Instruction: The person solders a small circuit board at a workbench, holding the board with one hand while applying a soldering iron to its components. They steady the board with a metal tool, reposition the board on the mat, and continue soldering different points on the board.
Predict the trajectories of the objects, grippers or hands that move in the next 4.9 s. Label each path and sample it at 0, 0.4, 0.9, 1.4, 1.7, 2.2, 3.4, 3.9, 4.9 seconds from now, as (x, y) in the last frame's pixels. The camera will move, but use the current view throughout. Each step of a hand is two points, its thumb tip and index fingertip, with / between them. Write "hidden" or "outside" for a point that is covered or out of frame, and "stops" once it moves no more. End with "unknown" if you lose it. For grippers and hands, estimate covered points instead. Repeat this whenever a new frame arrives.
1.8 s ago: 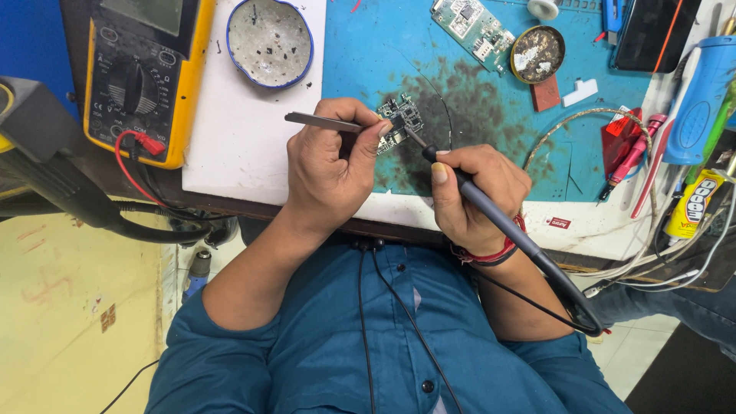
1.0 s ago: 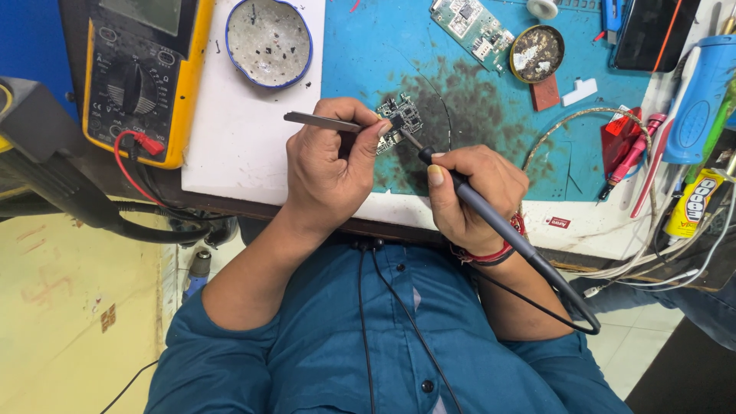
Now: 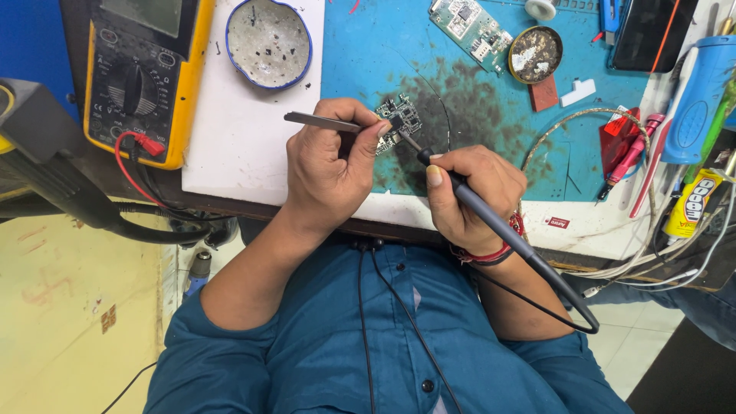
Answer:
grey soldering iron: (486, 212) (487, 211) (486, 212) (484, 212) (481, 211) (481, 211) (485, 212) (485, 213) (474, 200)
metal tweezers: (335, 124) (335, 124) (334, 124) (334, 124) (334, 124) (334, 124) (334, 125) (334, 126) (317, 122)
right hand: (431, 161)/(440, 161) (431, 161)/(440, 160) (431, 161)/(440, 161) (428, 163)/(437, 159) (427, 163)/(436, 159) (425, 163)/(436, 159) (432, 160)/(441, 157) (432, 161)/(442, 158) (437, 155)/(445, 140)

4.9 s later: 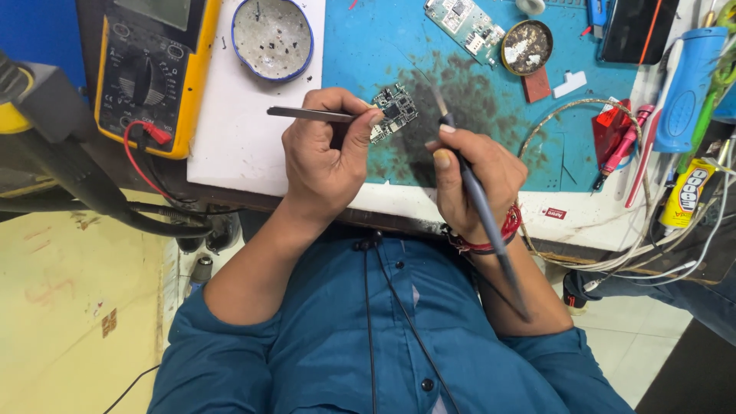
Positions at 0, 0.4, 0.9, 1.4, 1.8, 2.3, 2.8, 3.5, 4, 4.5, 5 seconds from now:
grey soldering iron: (474, 190) (447, 177) (427, 155) (427, 148) (517, 164) (485, 188) (483, 189) (483, 190) (481, 191) (483, 189) (505, 168)
metal tweezers: (322, 115) (310, 167) (285, 181) (287, 121) (315, 106) (330, 101) (342, 101) (342, 101) (342, 103) (342, 99) (336, 94)
left hand: (375, 111)/(359, 107) (347, 149)/(333, 146) (341, 142)/(335, 119) (349, 110)/(335, 91) (379, 98)/(366, 90) (383, 100)/(371, 98) (388, 102)/(376, 96) (388, 103)/(377, 98) (387, 104)/(376, 99) (386, 101)/(377, 95) (388, 94)/(376, 91)
right hand: (438, 146)/(445, 132) (415, 149)/(429, 127) (381, 151)/(418, 100) (393, 155)/(416, 91) (479, 126)/(495, 104) (436, 147)/(443, 143) (434, 147)/(442, 142) (432, 147)/(441, 143) (431, 148)/(439, 143) (434, 144)/(441, 139) (456, 138)/(469, 125)

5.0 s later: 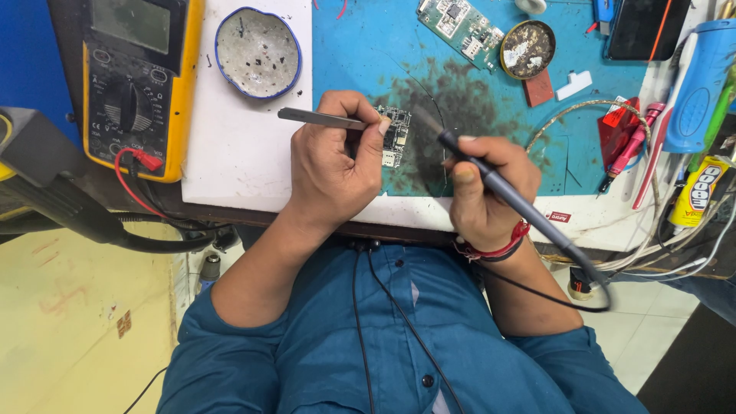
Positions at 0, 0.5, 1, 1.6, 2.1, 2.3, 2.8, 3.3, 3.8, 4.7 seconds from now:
grey soldering iron: (506, 191) (489, 204) stops
right hand: (455, 161)/(469, 147) (436, 159)/(443, 155) (434, 158)/(441, 155) (433, 158)/(440, 155) (433, 157)/(439, 154) (431, 158)/(439, 155) (433, 159)/(440, 156) stops

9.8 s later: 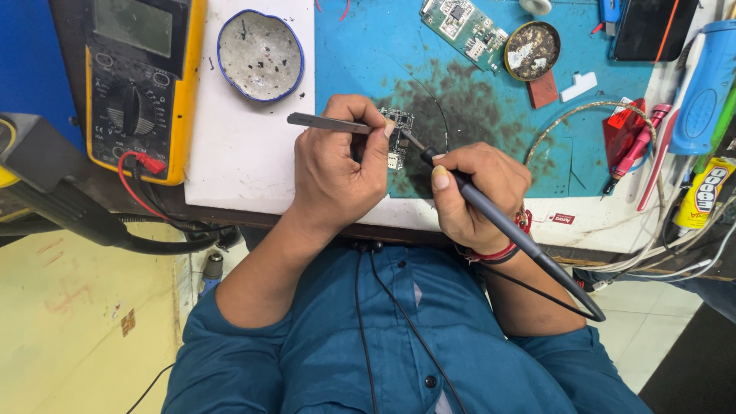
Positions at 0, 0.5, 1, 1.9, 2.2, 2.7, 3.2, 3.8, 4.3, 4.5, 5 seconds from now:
grey soldering iron: (491, 210) (489, 212) (489, 211) (490, 212) (491, 212) (492, 211) (490, 212) (490, 213) (471, 200) (430, 176) (439, 199)
right hand: (437, 165)/(443, 162) (436, 166)/(444, 163) (437, 165)/(444, 162) (437, 165)/(443, 162) (438, 164)/(444, 161) (438, 164)/(445, 161) (439, 165)/(445, 162) (438, 166)/(446, 163) (430, 162)/(443, 137) (403, 170)/(418, 127) (409, 168)/(417, 143)

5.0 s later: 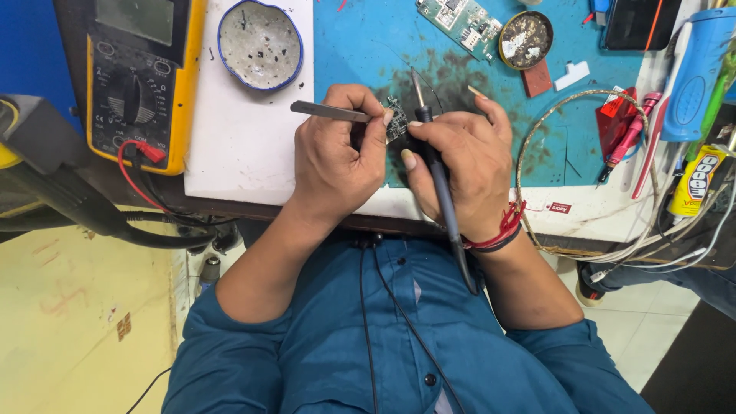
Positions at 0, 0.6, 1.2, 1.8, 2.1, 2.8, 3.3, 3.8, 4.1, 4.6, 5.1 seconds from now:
grey soldering iron: (439, 182) (500, 200) (487, 200) (486, 200) (486, 200) (484, 201) (483, 203) (482, 203) stops
metal tweezers: (339, 113) (329, 107) (335, 104) (335, 104) (335, 104) (332, 106) (332, 106) (330, 105) (326, 97) stops
left hand: (385, 112)/(375, 110) (379, 103)/(364, 101) (382, 103)/(368, 103) (383, 103)/(369, 104) (383, 105)/(369, 103) (382, 105)/(367, 103) (382, 105)/(367, 103) (380, 105)/(366, 103) stops
right hand: (409, 153)/(416, 125) (436, 157)/(448, 149) (426, 154)/(437, 150) (426, 154)/(438, 152) (426, 154)/(437, 152) (425, 156)/(434, 153) (424, 157)/(434, 152) (422, 158)/(432, 154) stops

